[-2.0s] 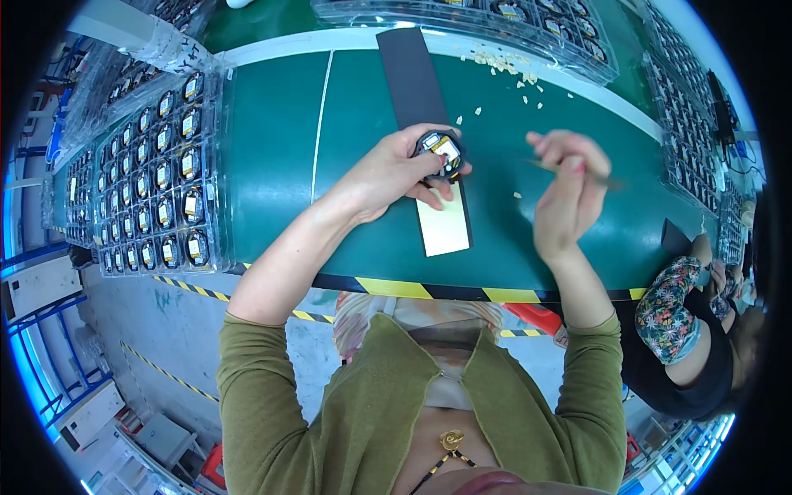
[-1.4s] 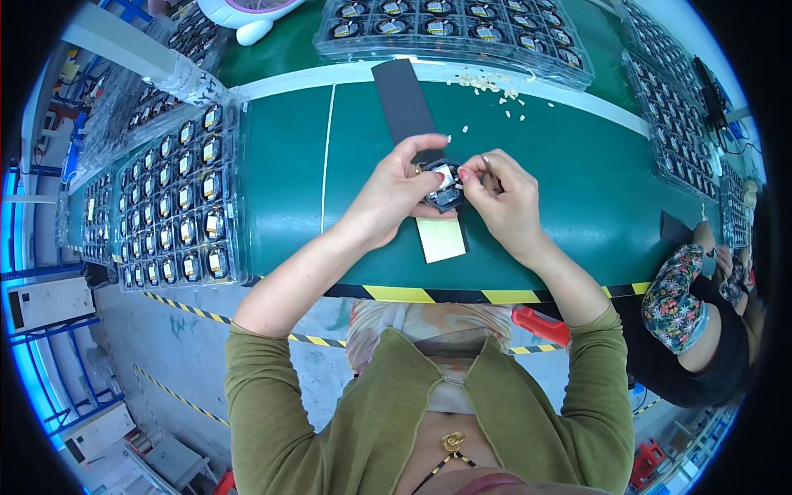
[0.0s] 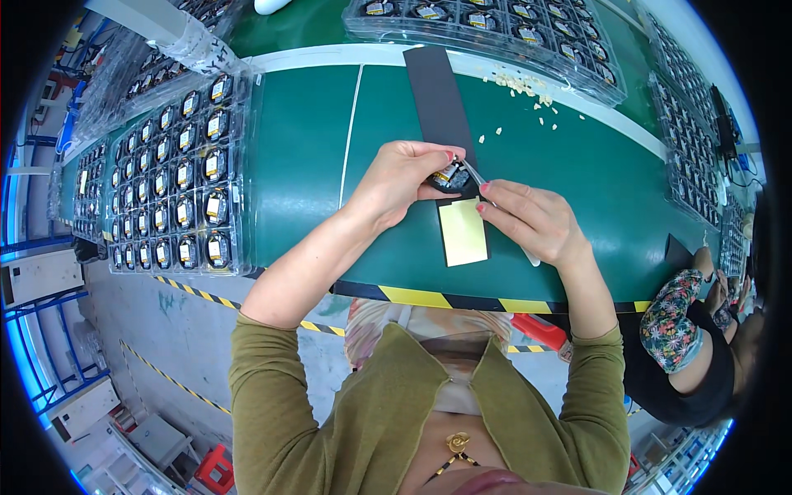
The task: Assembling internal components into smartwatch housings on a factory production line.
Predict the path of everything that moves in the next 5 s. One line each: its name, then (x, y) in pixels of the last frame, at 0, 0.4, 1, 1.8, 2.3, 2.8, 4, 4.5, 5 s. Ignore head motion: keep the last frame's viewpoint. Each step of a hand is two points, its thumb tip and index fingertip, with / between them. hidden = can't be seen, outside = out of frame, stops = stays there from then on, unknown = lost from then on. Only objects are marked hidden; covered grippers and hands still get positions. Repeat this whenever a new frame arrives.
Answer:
round black smartwatch housing: (450, 174) (452, 181) (455, 174) (458, 178) (454, 176) (461, 184) (457, 171) (454, 137) (574, 0)
metal tweezers: (499, 208) (500, 213) (528, 186) (524, 183) (524, 192) (491, 207) (500, 185) (490, 241) (482, 246)
left hand: (449, 153)/(463, 155) (451, 158)/(465, 163) (453, 169)/(466, 152) (454, 168)/(468, 155) (447, 158)/(461, 148) (459, 171)/(470, 157) (461, 169)/(467, 146) (446, 149)/(458, 134) (573, 6)/outside
right hand: (505, 220)/(491, 203) (508, 224)/(491, 208) (520, 189)/(516, 180) (520, 188)/(515, 178) (523, 192)/(517, 174) (480, 178)/(484, 165) (476, 169)/(489, 158) (471, 237)/(469, 227) (471, 252)/(457, 229)

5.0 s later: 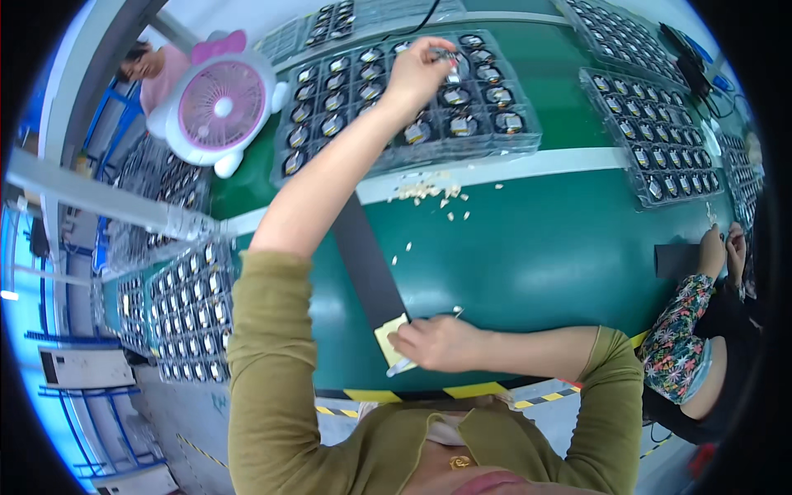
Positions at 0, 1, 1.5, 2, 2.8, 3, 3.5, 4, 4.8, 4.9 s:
round black smartwatch housing: hidden hidden (425, 138) (375, 302) (372, 296) (372, 297) (370, 298) stops
metal tweezers: (423, 344) (435, 338) (420, 351) (410, 324) (397, 317) (395, 322) (388, 323) (393, 318) (389, 323) (390, 324)
left hand: (444, 65)/(442, 51) (465, 40)/(449, 36) (419, 130)/(431, 125) (370, 295)/(383, 283) (368, 300)/(377, 274) (369, 301)/(377, 275) (368, 302)/(378, 281) (367, 302)/(374, 277) (363, 298)/(374, 281) (363, 300)/(374, 283)
right hand: (415, 351)/(395, 336) (409, 354)/(391, 340) (414, 356)/(399, 344) (392, 311)/(386, 301) (388, 307)/(383, 302) (388, 306)/(384, 304) (386, 302)/(378, 299) stops

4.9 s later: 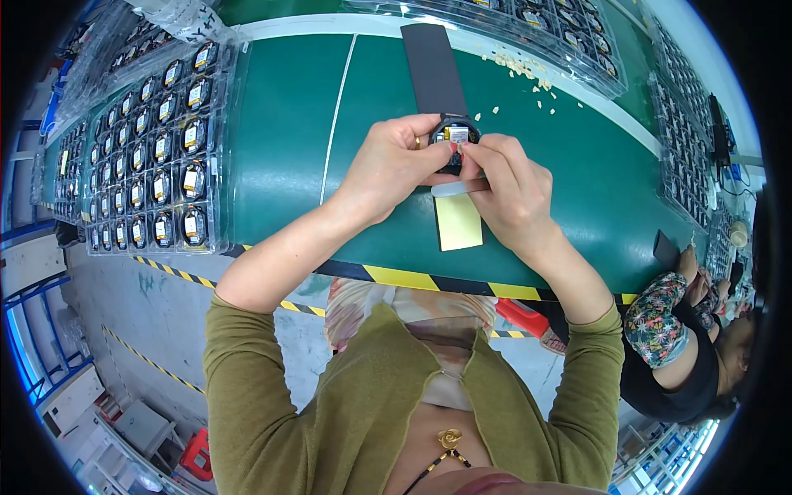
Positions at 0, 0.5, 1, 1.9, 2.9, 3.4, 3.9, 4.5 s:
round black smartwatch housing: (454, 142) (451, 142) (457, 143) (428, 128) (447, 138) (446, 147) stops
metal tweezers: (474, 186) (476, 186) (477, 182) (518, 172) (534, 146) (530, 151) (525, 130) (522, 134)
left hand: (452, 145)/(469, 131) (449, 141)/(467, 131) (455, 148)/(469, 131) (434, 128)/(442, 115) (450, 141)/(468, 127) (452, 155)/(467, 137) (453, 157)/(468, 142) (451, 158)/(466, 147)
right hand: (474, 160)/(474, 149) (470, 160)/(472, 149) (470, 157)/(476, 151) (510, 166)/(502, 160) (539, 138)/(525, 127) (526, 144)/(527, 136) (520, 125)/(527, 116) (519, 131)/(526, 121)

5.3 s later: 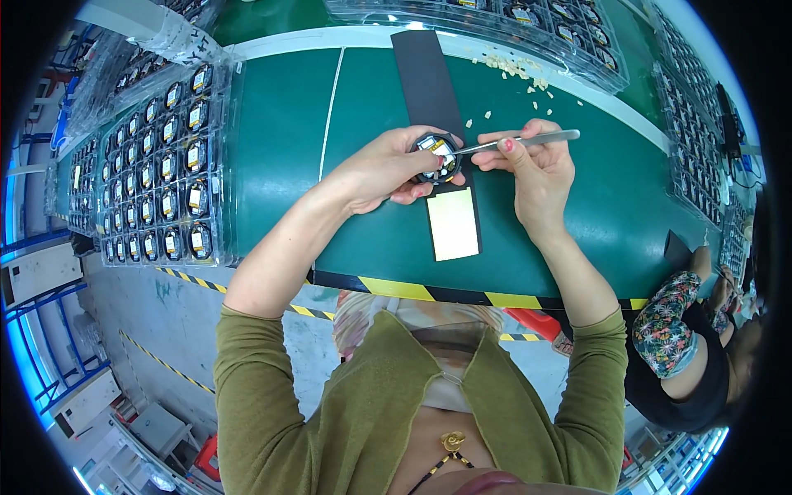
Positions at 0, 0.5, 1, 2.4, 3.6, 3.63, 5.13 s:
round black smartwatch housing: (436, 157) (439, 149) (436, 147) (425, 137) (418, 142) (418, 143) (421, 158)
metal tweezers: (517, 142) (497, 164) (482, 151) (501, 130) (507, 167) (503, 171) (471, 195)
left hand: (440, 160)/(458, 145) (440, 160)/(459, 133) (445, 164)/(460, 133) (428, 136)/(443, 121) (414, 127)/(426, 123) (414, 127)/(426, 123) (417, 135)/(421, 133)
right hand: (509, 140)/(520, 129) (479, 160)/(476, 142) (460, 163)/(458, 150) (475, 137)/(474, 126) (483, 175)/(494, 150) (481, 177)/(490, 152) (474, 197)/(459, 183)

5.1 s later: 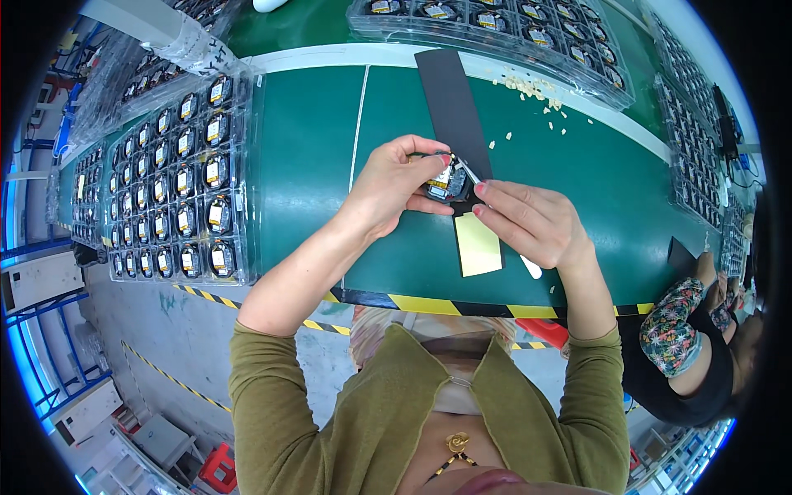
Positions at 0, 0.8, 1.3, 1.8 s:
metal tweezers: (499, 215) (499, 217) (517, 181) (514, 184)
right hand: (500, 217)/(489, 205) (498, 217)/(487, 206) (503, 186)/(498, 176) (502, 186)/(498, 174)

